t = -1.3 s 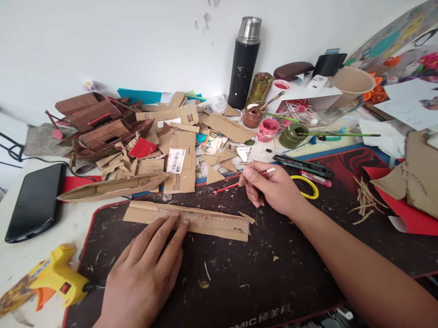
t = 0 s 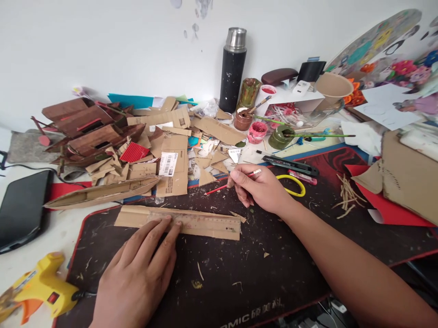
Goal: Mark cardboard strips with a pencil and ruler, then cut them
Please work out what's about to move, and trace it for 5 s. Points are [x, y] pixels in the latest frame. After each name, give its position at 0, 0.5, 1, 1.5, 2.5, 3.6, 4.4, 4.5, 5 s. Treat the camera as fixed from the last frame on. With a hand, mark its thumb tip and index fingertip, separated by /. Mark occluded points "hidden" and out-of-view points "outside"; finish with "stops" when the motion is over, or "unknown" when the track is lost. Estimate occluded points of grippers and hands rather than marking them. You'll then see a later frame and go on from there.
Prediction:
clear plastic ruler: [193, 222] [194, 222] [196, 224] [202, 225] [201, 224] [201, 225] [207, 226] stops
left hand: [170, 243]/[180, 220] [171, 243]/[180, 219] [169, 243]/[180, 223] [178, 244]/[188, 224] [183, 240]/[190, 226] [185, 241]/[191, 226] [188, 242]/[193, 225] [189, 243]/[194, 225] [182, 244]/[193, 227]

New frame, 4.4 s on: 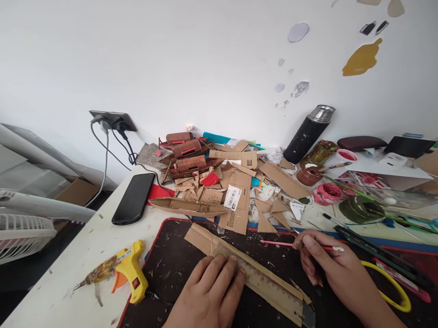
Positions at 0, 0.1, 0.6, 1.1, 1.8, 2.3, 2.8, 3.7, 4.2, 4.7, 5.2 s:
red pencil: [300, 246] [302, 246] [299, 244] [297, 244] [293, 243] [290, 242] [292, 243] [295, 244] [297, 246] [298, 248] [302, 249]
clear plastic ruler: [261, 282] [261, 284] [259, 283] [258, 303] [247, 281] [249, 289] [245, 286] [253, 292] [258, 312] [256, 314] [262, 310]
long cardboard strip: [240, 269] [240, 269] [240, 269] [240, 269] [240, 269] [240, 269] [238, 265] [250, 271] [248, 271] [251, 267] [248, 263]
left hand: [240, 290]/[244, 272] [240, 292]/[244, 272] [233, 288]/[244, 273] [227, 288]/[243, 274] [225, 291]/[241, 274] [229, 281]/[235, 267] [229, 269]/[229, 266] [222, 269]/[240, 265] [227, 277]/[250, 270] [237, 282]/[254, 271] [253, 291]/[261, 276]
right hand: [299, 232]/[296, 251] [299, 232]/[296, 250] [300, 231]/[293, 248] [296, 230]/[289, 243] [290, 230]/[286, 242] [287, 229]/[286, 244] [288, 231]/[288, 245] [290, 233]/[288, 247] [292, 234]/[287, 246] [295, 236]/[291, 250] [297, 236]/[295, 255]

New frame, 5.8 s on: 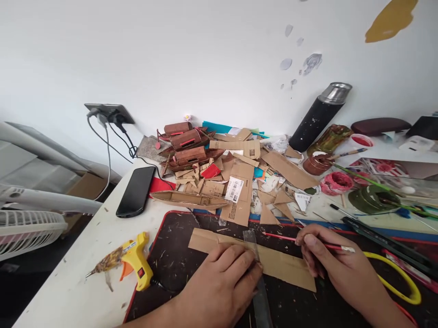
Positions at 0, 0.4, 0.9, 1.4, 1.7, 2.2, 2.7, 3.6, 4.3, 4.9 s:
red pencil: [307, 241] [307, 241] [307, 241] [301, 243] [307, 241] [320, 249] [313, 250] [315, 252] [310, 253] [310, 254]
clear plastic ruler: [259, 288] [260, 291] [259, 289] [260, 288] [261, 297] [256, 300] [253, 302] stops
left hand: [261, 285]/[264, 265] [260, 286]/[263, 265] [260, 284]/[265, 266] [258, 282]/[263, 266] [251, 278]/[262, 265] stops
right hand: [302, 230]/[297, 248] [302, 229]/[297, 249] [300, 230]/[293, 244] [291, 234]/[279, 239] [303, 229]/[288, 238] [313, 230]/[305, 250] [311, 234]/[296, 248] [307, 236]/[292, 249] [297, 237]/[293, 253] [295, 239]/[294, 256]

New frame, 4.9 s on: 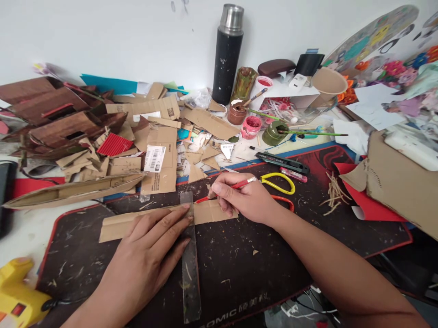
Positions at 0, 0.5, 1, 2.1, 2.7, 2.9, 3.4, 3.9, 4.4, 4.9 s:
red pencil: [225, 191] [225, 191] [226, 196] [228, 210] [228, 213] [227, 214] [226, 214] [226, 208] [225, 205] [229, 197]
right hand: [208, 184]/[216, 199] [207, 185]/[215, 199] [203, 195]/[218, 208] [205, 212]/[228, 223] [205, 216]/[225, 228] [204, 217]/[220, 228] [204, 217]/[221, 230] [202, 212]/[223, 225] [202, 205]/[219, 219] [206, 193]/[219, 210]

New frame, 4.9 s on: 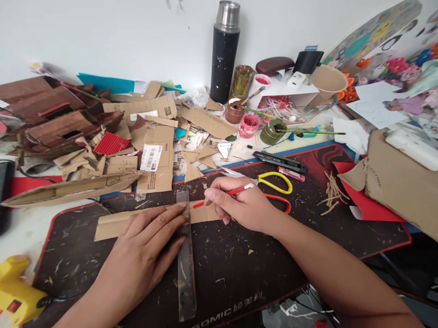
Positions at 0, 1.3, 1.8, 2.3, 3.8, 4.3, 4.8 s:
red pencil: [223, 196] [219, 186] [214, 190] [213, 188] [165, 216] stops
clear plastic ruler: [185, 253] [200, 254] [187, 265] [133, 287] stops
left hand: [179, 235]/[190, 218] [176, 243]/[201, 223] [173, 249]/[194, 229] [123, 265]/[146, 235] [118, 269]/[146, 239] stops
right hand: [200, 192]/[214, 209] [210, 170]/[211, 187] [205, 173]/[204, 190] [206, 171]/[207, 188] [149, 198]/[160, 219] stops

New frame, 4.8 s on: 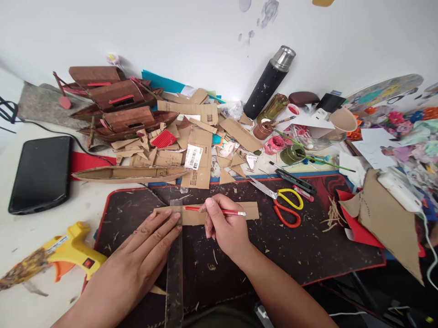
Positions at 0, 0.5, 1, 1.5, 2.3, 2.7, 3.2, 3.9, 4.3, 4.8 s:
red pencil: [215, 210] [214, 211] [214, 214] [214, 212] [214, 216] [214, 217] [212, 219] [230, 202] [250, 193] [249, 206]
clear plastic ruler: [175, 261] [175, 261] [175, 262] [174, 262] [174, 263] [174, 263] [174, 264] [183, 276] [187, 267] [183, 266]
left hand: [161, 248]/[184, 226] [161, 247]/[184, 225] [163, 247]/[182, 226] [163, 247]/[182, 226] [164, 246]/[183, 226] [164, 247]/[183, 226] [164, 246]/[184, 226] [166, 258]/[180, 246] [179, 246]/[190, 238] [180, 226]/[200, 210]
right hand: [208, 197]/[201, 214] [206, 197]/[200, 213] [207, 198]/[200, 218] [206, 198]/[201, 216] [206, 200]/[201, 221] [206, 201]/[202, 222] [205, 202]/[202, 225] [231, 182]/[222, 201] [253, 173]/[242, 192] [252, 187]/[240, 204]

